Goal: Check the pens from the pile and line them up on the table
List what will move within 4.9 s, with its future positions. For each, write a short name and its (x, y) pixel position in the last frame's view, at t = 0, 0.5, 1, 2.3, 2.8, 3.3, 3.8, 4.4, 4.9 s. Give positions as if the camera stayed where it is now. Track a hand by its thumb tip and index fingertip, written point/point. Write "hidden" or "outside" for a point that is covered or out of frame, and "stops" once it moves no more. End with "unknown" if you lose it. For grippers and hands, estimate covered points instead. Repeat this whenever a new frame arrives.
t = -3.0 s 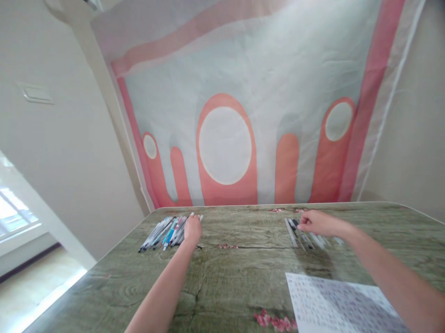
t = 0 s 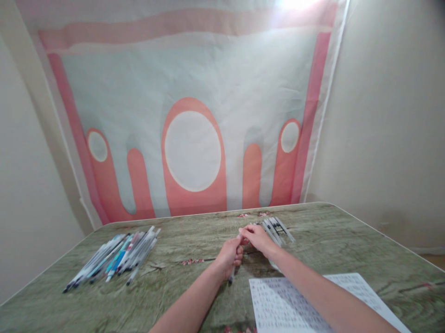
left hand: (241, 234)/(246, 243) (241, 233)/(246, 242) (242, 234)/(246, 242) (240, 234)/(246, 241) (241, 241)/(245, 241) (240, 238)/(244, 239) (238, 236)/(242, 236) (241, 237)/(245, 238) (238, 236)/(243, 235)
right hand: (241, 229)/(240, 237) (241, 229)/(242, 238) (241, 229)/(243, 239) (249, 217)/(248, 223) (245, 222)/(247, 224) (248, 224)/(247, 223) (238, 226)/(239, 233) (242, 222)/(243, 228) (249, 227)/(249, 229)

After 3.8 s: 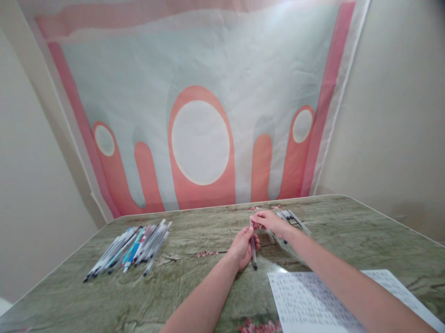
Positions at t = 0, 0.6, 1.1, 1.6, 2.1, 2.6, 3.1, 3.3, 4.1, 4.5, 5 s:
clear pen barrel: (253, 245) (253, 247) (253, 245) (253, 245) (253, 244) (239, 224) stops
left hand: (253, 227)/(256, 227) (255, 229)/(260, 230) (252, 227)/(256, 226) (251, 227)/(256, 227) (250, 226)/(255, 225) (231, 220)/(232, 219) stops
right hand: (252, 218)/(252, 225) (255, 214)/(256, 220) (262, 219)/(262, 221) (263, 221)/(263, 223) (262, 219)/(261, 221) (251, 224)/(255, 235) (253, 216)/(258, 228) (253, 219)/(257, 227) (254, 223)/(258, 226) (255, 222)/(259, 227) (255, 217)/(258, 228)

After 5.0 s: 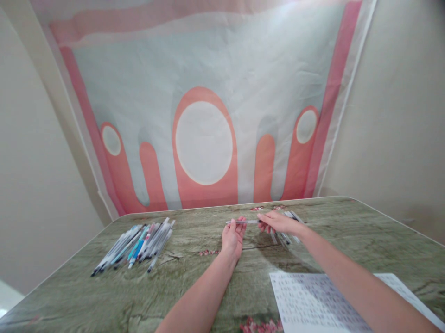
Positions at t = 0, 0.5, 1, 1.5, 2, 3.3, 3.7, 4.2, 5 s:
clear pen barrel: (244, 222) (244, 222) (244, 222) (244, 222) (242, 222) (242, 233) (244, 237) (245, 239) (250, 240)
thin black pen refill: hidden hidden hidden hidden (256, 223) (263, 231) stops
left hand: (235, 220)/(235, 222) (234, 221)/(235, 222) (235, 220)/(235, 223) (234, 220)/(234, 223) (233, 220)/(233, 223) (240, 219)/(241, 221) (244, 222)/(243, 221) (246, 225)/(241, 221) (253, 227)/(250, 225)
right hand: (258, 217)/(261, 228) (258, 221)/(260, 229) (258, 219)/(260, 228) (262, 223)/(260, 225) (263, 225)/(265, 229) (276, 238)/(280, 245) (267, 230)/(273, 233) (268, 221)/(265, 223) (271, 219)/(268, 220)

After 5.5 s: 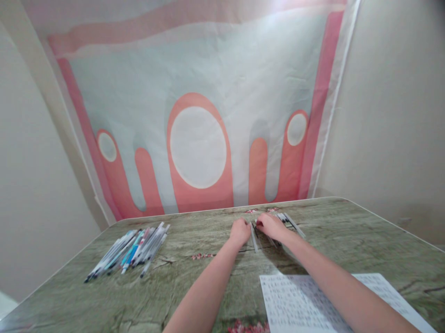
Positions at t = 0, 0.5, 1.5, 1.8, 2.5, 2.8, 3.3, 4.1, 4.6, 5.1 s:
clear pen with black tip: (154, 255) (154, 255) (154, 255) (154, 255) (193, 251) (224, 258) (228, 241) (235, 242) (249, 228) (261, 222)
left hand: (250, 226)/(250, 227) (251, 235)/(253, 229) (243, 231)/(243, 227) (185, 236)/(185, 235) (204, 239)/(204, 240) (236, 245)/(235, 246) (149, 234)/(132, 237) (172, 240)/(165, 233) (211, 236)/(206, 226) (240, 248)/(239, 241)
right hand: (259, 226)/(259, 227) (261, 226)/(263, 229) (257, 222)/(261, 226) (255, 224)/(258, 227) (244, 228)/(246, 231) (232, 235)/(231, 240) (242, 224)/(242, 229) (244, 225)/(248, 233) (255, 210)/(257, 217) (264, 205)/(268, 213)

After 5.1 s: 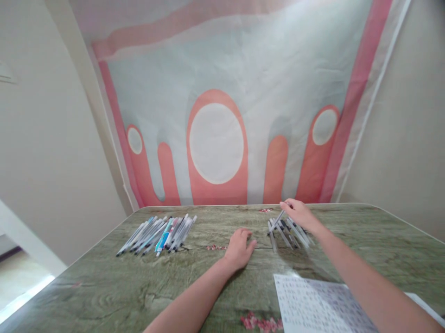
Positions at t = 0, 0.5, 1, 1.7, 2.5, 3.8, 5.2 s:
clear pen with black tip: (277, 220) (274, 223) (248, 237) (242, 232) (248, 238) (258, 245) (255, 240)
left hand: (255, 243)/(254, 236) (253, 239)/(253, 236) (255, 232)/(259, 238) (248, 217)/(251, 222) (257, 220)/(260, 225) (261, 231)/(263, 230) (259, 225)/(262, 228)
right hand: (282, 203)/(285, 212) (279, 205)/(283, 213) (254, 220)/(253, 227) (257, 208)/(257, 213) (255, 217)/(256, 224) (265, 222)/(259, 218) (257, 218)/(257, 223)

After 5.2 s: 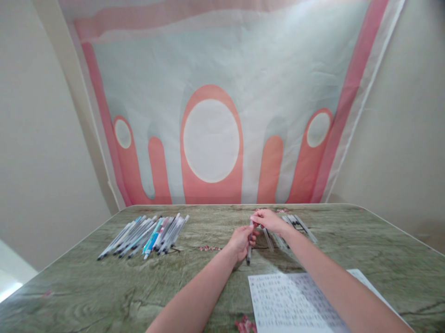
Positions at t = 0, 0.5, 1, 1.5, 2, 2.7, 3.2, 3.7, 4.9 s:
clear pen with black tip: (250, 240) (252, 245) (250, 243) (249, 243) (250, 240) (259, 214) (263, 217) (262, 217) (258, 213)
right hand: (252, 218)/(252, 224) (258, 214)/(258, 220) (261, 224)/(259, 225) (261, 224)/(259, 225) (250, 220)/(252, 226) (267, 199)/(266, 203) (265, 200)/(263, 205) stops

